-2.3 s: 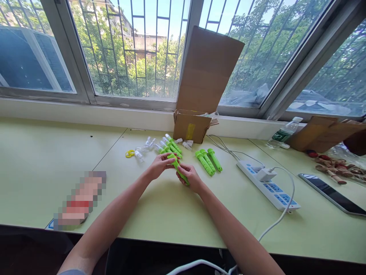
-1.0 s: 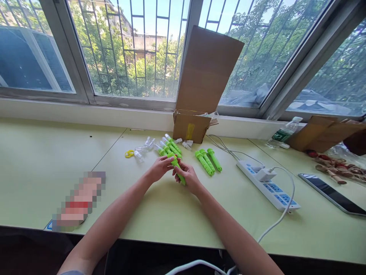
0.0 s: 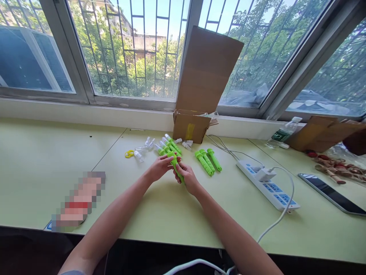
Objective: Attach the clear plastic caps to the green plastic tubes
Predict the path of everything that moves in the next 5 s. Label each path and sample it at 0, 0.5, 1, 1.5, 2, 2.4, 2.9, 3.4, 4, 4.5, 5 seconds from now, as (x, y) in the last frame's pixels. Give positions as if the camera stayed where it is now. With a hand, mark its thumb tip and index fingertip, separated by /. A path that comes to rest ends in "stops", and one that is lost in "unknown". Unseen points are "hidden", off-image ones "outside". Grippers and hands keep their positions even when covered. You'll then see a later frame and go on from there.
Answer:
green plastic tube: (177, 169) (177, 169) (176, 168) (177, 170) (177, 169) (178, 171) (177, 171) (178, 169) (176, 168) (178, 169) (188, 160)
left hand: (172, 158)/(177, 156) (172, 157)/(177, 155) (173, 159)/(178, 154) (172, 158)/(177, 154) (172, 159)/(177, 153) (172, 158)/(177, 155) (172, 158)/(176, 153) (172, 158)/(176, 155) (169, 156)/(175, 157) (171, 157)/(176, 158) (176, 162)/(174, 162)
right hand: (177, 165)/(175, 171) (175, 167)/(176, 169) (173, 168)/(174, 170) (176, 165)/(173, 169) (176, 165)/(174, 172) (177, 165)/(174, 168) (177, 164)/(173, 170) (178, 165)/(174, 169) (178, 164)/(172, 169) (177, 165)/(175, 171) (183, 161)/(184, 167)

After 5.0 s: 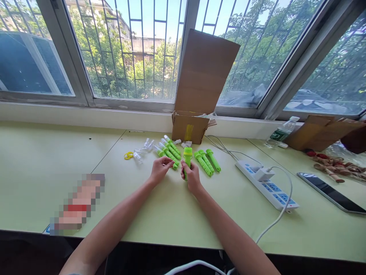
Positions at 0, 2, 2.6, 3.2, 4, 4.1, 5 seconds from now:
green plastic tube: (187, 161) (184, 147) (187, 146) (182, 159) (181, 164) (180, 163) (176, 166)
small white plastic nozzle: hidden hidden (190, 144) (175, 164) (168, 160) (164, 157) (163, 157)
left hand: (175, 162)/(173, 163) (178, 175)/(173, 180) (179, 175)/(173, 180) (177, 167)/(171, 161) (171, 163)/(170, 155) (167, 159)/(165, 152) (166, 157)/(163, 152)
right hand: (182, 162)/(183, 168) (183, 151)/(185, 152) (185, 150)/(186, 150) (179, 164)/(179, 165) (180, 168)/(178, 163) (180, 169)/(179, 165) (180, 172)/(178, 170)

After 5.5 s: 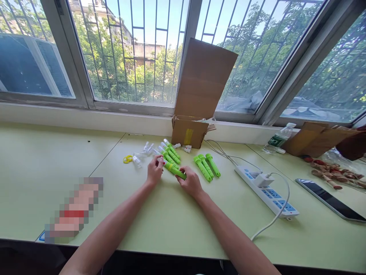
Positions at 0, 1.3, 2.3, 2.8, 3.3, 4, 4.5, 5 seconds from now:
right hand: (178, 177)/(179, 172) (181, 174)/(180, 165) (180, 171)/(179, 173) (179, 174)/(182, 171) (180, 173)/(182, 167) (181, 174)/(183, 165) (182, 170)/(182, 166) (183, 168)/(179, 168)

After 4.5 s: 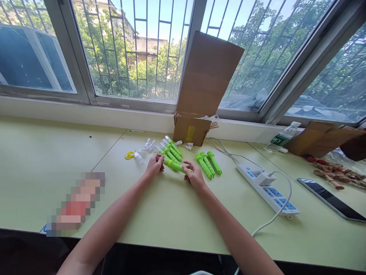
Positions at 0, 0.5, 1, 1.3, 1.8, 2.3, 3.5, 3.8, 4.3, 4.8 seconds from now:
small white plastic nozzle: (161, 158) (161, 158) (161, 158) (162, 158) (163, 158) (163, 157) (170, 152) (170, 152) (169, 154) (165, 156)
clear plastic cap: (138, 157) (138, 157) (138, 157) (138, 157) (138, 157) (138, 157) (145, 155) (146, 154) (147, 154) (149, 151)
left hand: (165, 157)/(164, 160) (166, 157)/(164, 160) (166, 156)/(163, 157) (167, 155)/(165, 156) (166, 155)/(165, 154) (158, 152)/(161, 152) (160, 159)/(159, 154) (158, 163)/(160, 156) (159, 158)/(156, 152) (152, 150)/(148, 146)
right hand: (183, 168)/(183, 163) (184, 165)/(181, 166) (177, 176)/(176, 170) (177, 176)/(176, 173) (177, 175)/(176, 172) (176, 175)/(176, 172) (179, 171)/(179, 172) (179, 171)/(179, 172) (179, 172)/(179, 171) (178, 174)/(177, 172)

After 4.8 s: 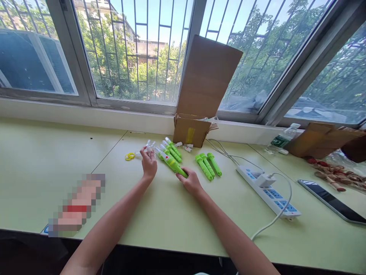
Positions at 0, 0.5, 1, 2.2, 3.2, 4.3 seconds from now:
clear plastic cap: (149, 153) (148, 153) (153, 153) (154, 161) stops
left hand: (152, 152)/(148, 147) (149, 152)/(145, 147) (157, 153)/(154, 149) (156, 156)/(154, 158) (157, 154)/(154, 157) (159, 154)/(156, 157)
right hand: (177, 175)/(177, 173) (177, 176)/(176, 174) (176, 177)/(176, 174) (178, 172)/(179, 165) stops

